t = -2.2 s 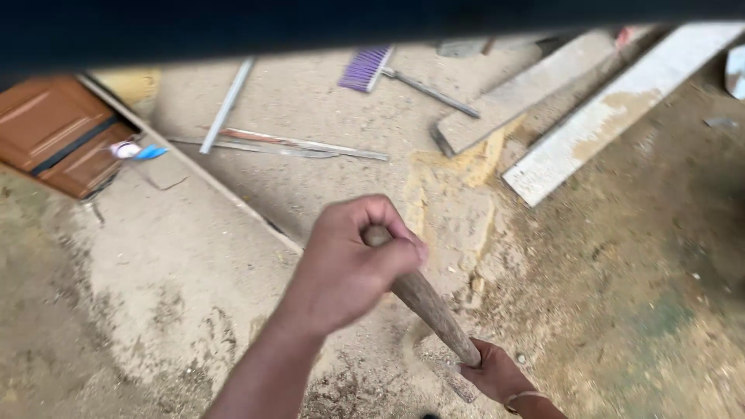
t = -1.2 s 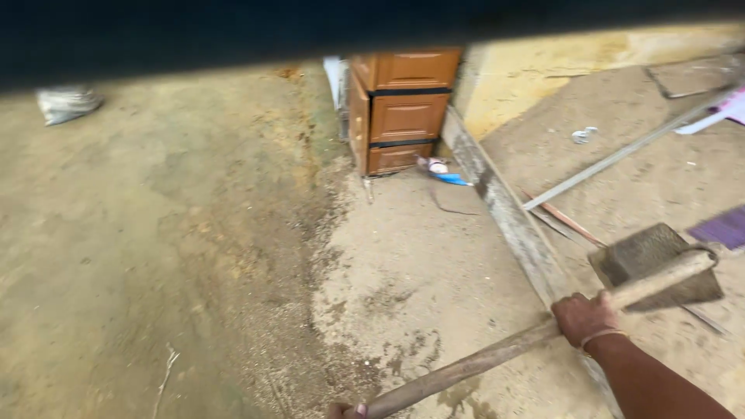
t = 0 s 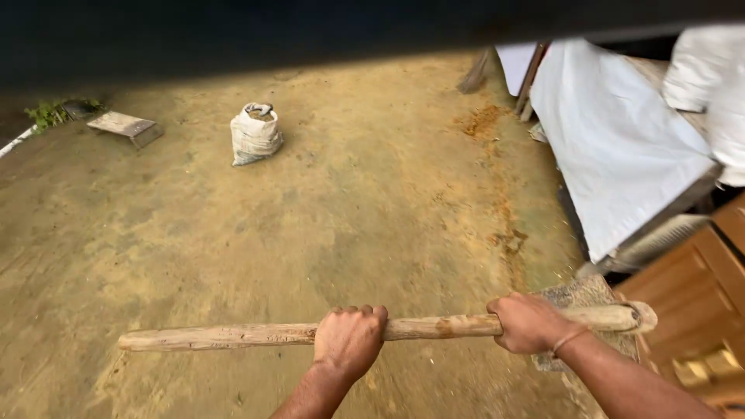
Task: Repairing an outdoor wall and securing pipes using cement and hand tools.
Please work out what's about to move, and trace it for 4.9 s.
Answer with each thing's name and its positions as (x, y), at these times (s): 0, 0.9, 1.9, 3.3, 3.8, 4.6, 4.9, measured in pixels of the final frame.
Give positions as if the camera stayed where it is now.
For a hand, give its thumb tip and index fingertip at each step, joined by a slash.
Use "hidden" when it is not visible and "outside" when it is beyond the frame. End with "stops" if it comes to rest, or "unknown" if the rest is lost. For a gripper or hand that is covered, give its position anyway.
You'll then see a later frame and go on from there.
hoe with long wooden handle: (431, 328) (361, 255) (237, 92) outside outside outside outside
left hand: (370, 324)/(368, 322) (295, 293)/(288, 287) (196, 100)/(192, 92) (185, 6)/(183, 5) outside outside outside
right hand: (503, 333)/(501, 324) (396, 248)/(394, 247) (285, 94)/(289, 88) outside outside outside outside

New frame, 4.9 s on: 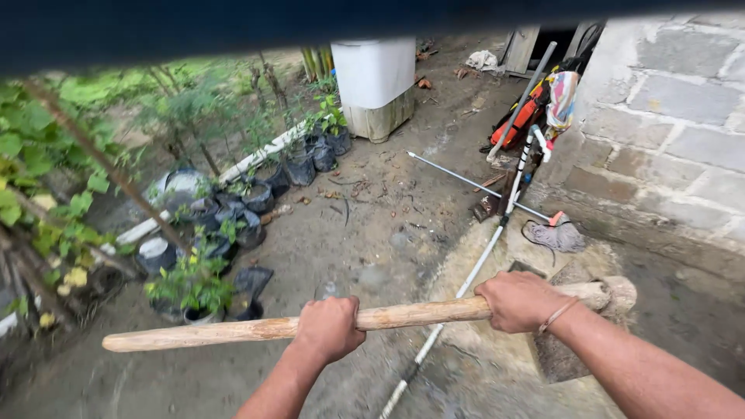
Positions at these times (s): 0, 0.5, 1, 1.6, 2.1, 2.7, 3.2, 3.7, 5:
hoe with long wooden handle: (402, 314) (388, 226) (390, 172) (460, 89) (485, 67) (499, 107) (512, 124) (521, 117) (524, 107)
grey PVC pipe with elbow: (521, 102) (521, 102) (521, 102) (521, 102) (521, 102) (521, 102) (521, 102) (521, 92) (519, 74)
left hand: (354, 329)/(349, 321) (354, 215)/(352, 204) (362, 147)/(363, 135) (431, 38)/(416, 22) (492, 13)/(490, 27) (498, 84)/(500, 89) (508, 93)/(515, 94) (517, 83)/(530, 78) (519, 79)/(524, 78)
right hand: (498, 319)/(491, 309) (460, 211)/(457, 208) (445, 150)/(443, 148) (488, 99)/(499, 97) (477, 103)/(498, 96) (510, 40)/(513, 47) (514, 73)/(518, 72) (518, 78)/(522, 77) (533, 64)/(539, 62)

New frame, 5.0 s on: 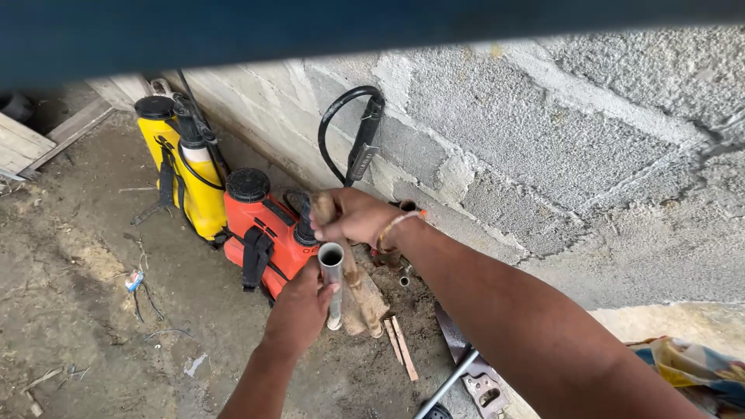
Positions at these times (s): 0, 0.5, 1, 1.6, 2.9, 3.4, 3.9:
hoe with long wooden handle: (350, 268) (330, 254) (338, 274) stops
grey PVC pipe with elbow: (333, 285) (349, 282) (355, 290) (348, 291) (369, 292) stops
mop with grey pole and orange head: (460, 372) (460, 372) (460, 372) (460, 372) (460, 372) (460, 372) (515, 351)
left hand: (336, 284)/(328, 266) (356, 289)/(335, 269) (368, 296)/(336, 270) (354, 323)/(317, 298) unknown
right hand: (325, 244)/(316, 223) (290, 232)/(311, 221) (356, 221)/(360, 220) (401, 260)/(396, 257) unknown

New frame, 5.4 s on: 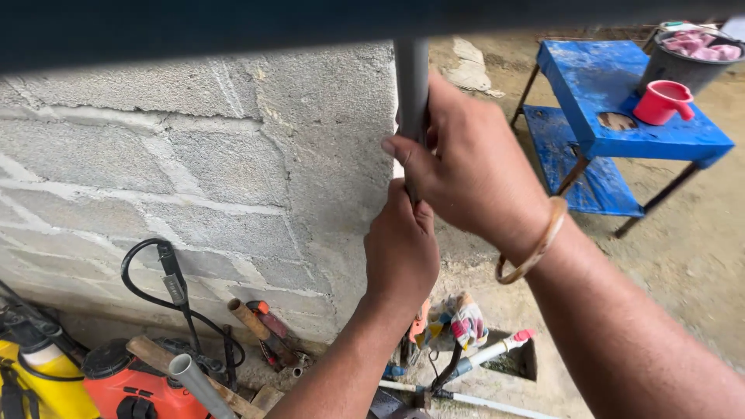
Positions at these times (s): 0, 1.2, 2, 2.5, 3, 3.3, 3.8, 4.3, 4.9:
grey PVC pipe with elbow: (207, 393) hidden outside outside (221, 392) (222, 387) (224, 377) stops
mop with grey pole and orange head: (412, 163) (294, 285) (116, 340) (15, 365) (105, 330) (163, 320) (248, 332) (288, 319) (292, 358)
rusty hand saw with brown handle: (390, 407) (390, 407) (390, 407) (390, 407) (390, 407) (390, 407) (390, 407) (390, 407) (417, 411)
left hand: (428, 197)/(420, 193) (236, 198)/(250, 191) (95, 298)/(118, 312) outside/(30, 352) (103, 309)/(129, 308) (171, 306)/(191, 307) (264, 329)/(268, 325) (305, 334)/(303, 337) (295, 348)/(282, 347)
right hand: (392, 144)/(408, 112) (286, 322)/(295, 300) (160, 402)/(167, 378) (112, 411)/(121, 399) (203, 392)/(194, 374) (261, 393)/(250, 372) (356, 384)/(347, 370) (414, 408)/(415, 396) outside

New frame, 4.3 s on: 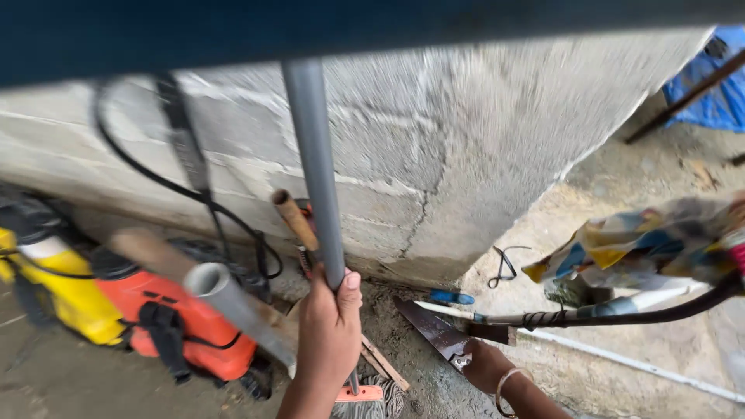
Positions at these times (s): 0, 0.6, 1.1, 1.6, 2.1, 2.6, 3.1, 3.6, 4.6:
mop with grey pole and orange head: (331, 250) (343, 308) (348, 295) (315, 261) (327, 262) (324, 249) (327, 261) stops
rusty hand saw with brown handle: (445, 338) (446, 356) (448, 329) (443, 337) (384, 270) (371, 262) stops
sickle with blue handle: (442, 296) (442, 296) (442, 296) (442, 296) (442, 296) (442, 296) (442, 296) (442, 296) (454, 280)
left hand: (355, 274)/(349, 278) (335, 293)/(314, 289) (345, 287)/(324, 284) (337, 292)/(329, 292) (357, 290)/(358, 271) (352, 302)/(340, 254) (318, 272)/(325, 246) (389, 317)/(382, 291) (385, 266)/(379, 221)
right hand: (468, 366)/(467, 351) (485, 387)/(496, 386) unknown

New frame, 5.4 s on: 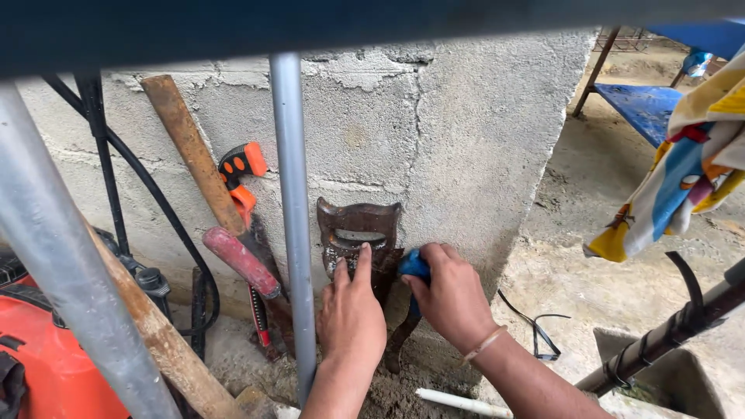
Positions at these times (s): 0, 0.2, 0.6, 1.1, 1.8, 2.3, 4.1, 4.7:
sickle with blue handle: (412, 291) (403, 284) (395, 287) (384, 287) (354, 281) stops
short white PVC pipe fitting: hidden hidden hidden hidden outside (311, 335) hidden hidden
machete with worn red handle: (265, 285) (265, 285) (265, 285) (265, 285) (265, 285) (265, 285) (294, 194) (309, 252)
left hand: (360, 299)/(361, 247) (362, 307)/(361, 249) (368, 298)/(363, 246) (372, 322)/(363, 254) outside (285, 344)/(262, 322) (318, 218)/(301, 199) (290, 275)/(288, 254)
right hand: (406, 279)/(421, 258) (399, 280)/(410, 258) (401, 282)/(403, 271) (406, 287)/(407, 259) outside (339, 357)/(341, 333) (363, 249)/(347, 213) (337, 320)/(333, 306)

